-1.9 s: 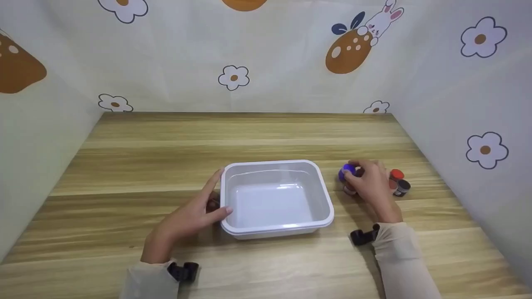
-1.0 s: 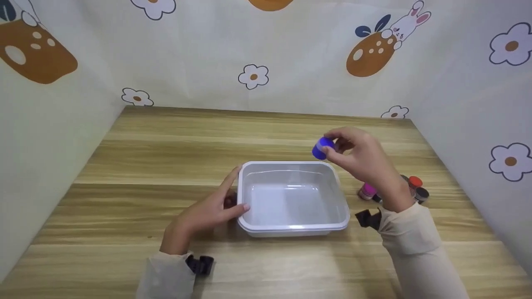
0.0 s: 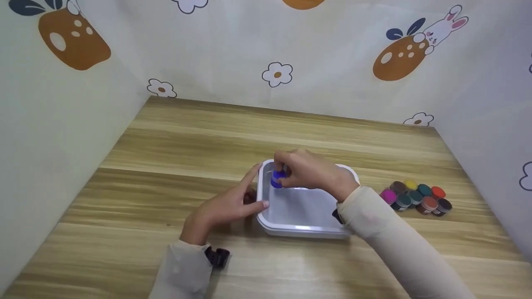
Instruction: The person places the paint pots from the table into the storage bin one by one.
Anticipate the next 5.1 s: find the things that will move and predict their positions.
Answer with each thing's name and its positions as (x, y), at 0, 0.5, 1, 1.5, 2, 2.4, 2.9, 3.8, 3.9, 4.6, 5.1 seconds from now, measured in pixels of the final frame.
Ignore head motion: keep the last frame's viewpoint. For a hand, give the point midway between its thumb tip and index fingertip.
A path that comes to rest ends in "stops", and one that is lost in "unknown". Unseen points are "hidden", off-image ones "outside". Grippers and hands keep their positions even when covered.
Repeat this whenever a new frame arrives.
blue paint pot: (278, 179) (273, 189) stops
magenta paint pot: (387, 197) (387, 197) (387, 197) (387, 197) (387, 197) (387, 196) (388, 196) (387, 195) (388, 195) (386, 186) (369, 169)
right hand: (275, 179) (272, 190) (281, 177) (379, 160) (388, 192) (386, 198) (384, 199) (384, 196) (384, 195) (380, 188) (363, 171)

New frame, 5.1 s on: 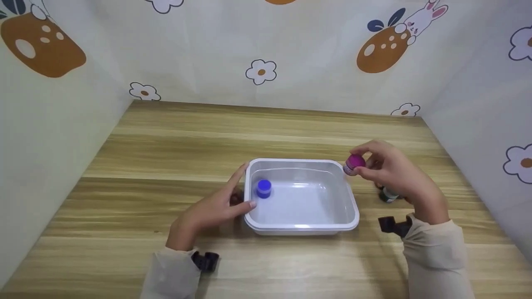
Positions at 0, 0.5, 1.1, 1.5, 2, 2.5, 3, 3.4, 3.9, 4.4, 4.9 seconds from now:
magenta paint pot: (353, 164) (316, 158) (290, 169) (286, 179) (283, 185) (281, 188) stops
right hand: (349, 167) (313, 160) (287, 173) (280, 182) (277, 191) (278, 191) (276, 192) (289, 177) (372, 152) (379, 163) (385, 174)

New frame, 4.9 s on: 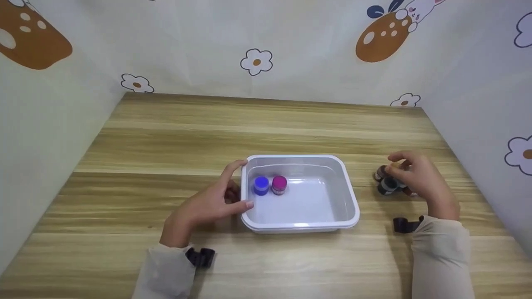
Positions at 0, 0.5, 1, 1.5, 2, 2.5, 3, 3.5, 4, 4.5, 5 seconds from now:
dark brown paint pot: (382, 173) (382, 173) (381, 174) (380, 173) (378, 173) (377, 168) (354, 161) (315, 176) (299, 186) stops
right hand: (383, 167) (382, 173) (377, 173) (374, 174) (374, 172) (373, 166) (352, 160) (310, 177) (296, 191) (293, 189) (354, 156)

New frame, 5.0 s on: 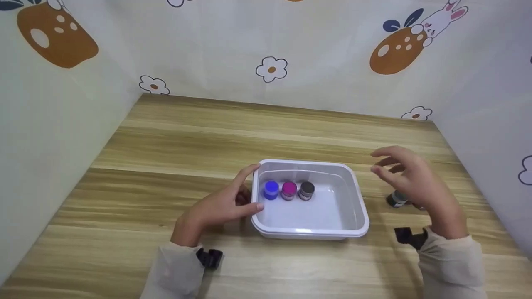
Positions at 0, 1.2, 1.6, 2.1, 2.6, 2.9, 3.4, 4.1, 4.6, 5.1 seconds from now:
dark green paint pot: (396, 199) (397, 197) (397, 197) (396, 195) (388, 183) (372, 176) (337, 181) (323, 192) stops
right hand: (366, 166) (393, 197) (393, 197) (392, 194) (385, 183) (369, 177) (330, 184) (319, 194) (339, 181) (401, 179)

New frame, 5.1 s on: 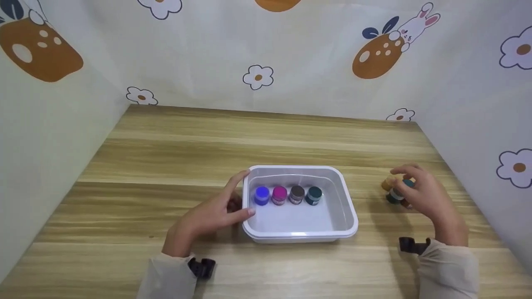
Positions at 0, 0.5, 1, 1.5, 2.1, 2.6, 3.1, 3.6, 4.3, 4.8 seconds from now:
dark green paint pot: (395, 196) (396, 195) (396, 195) (395, 195) (395, 186) (361, 180) (294, 199) (266, 209) (260, 209) (260, 209)
right hand: (386, 179) (396, 193) (393, 195) (394, 195) (392, 187) (359, 181) (292, 202) (262, 212) (257, 212) (269, 199)

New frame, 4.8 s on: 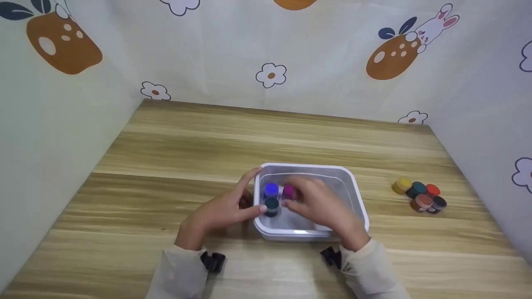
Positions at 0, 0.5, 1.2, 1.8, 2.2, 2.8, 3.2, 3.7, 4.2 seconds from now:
yellow paint pot: (402, 186) (402, 186) (402, 186) (403, 185) (402, 185) (396, 182) (375, 184) (352, 185) (305, 203)
right hand: (280, 197) (364, 175) (410, 183) (401, 184) (400, 183) (393, 180) (373, 183) (348, 186) (301, 205)

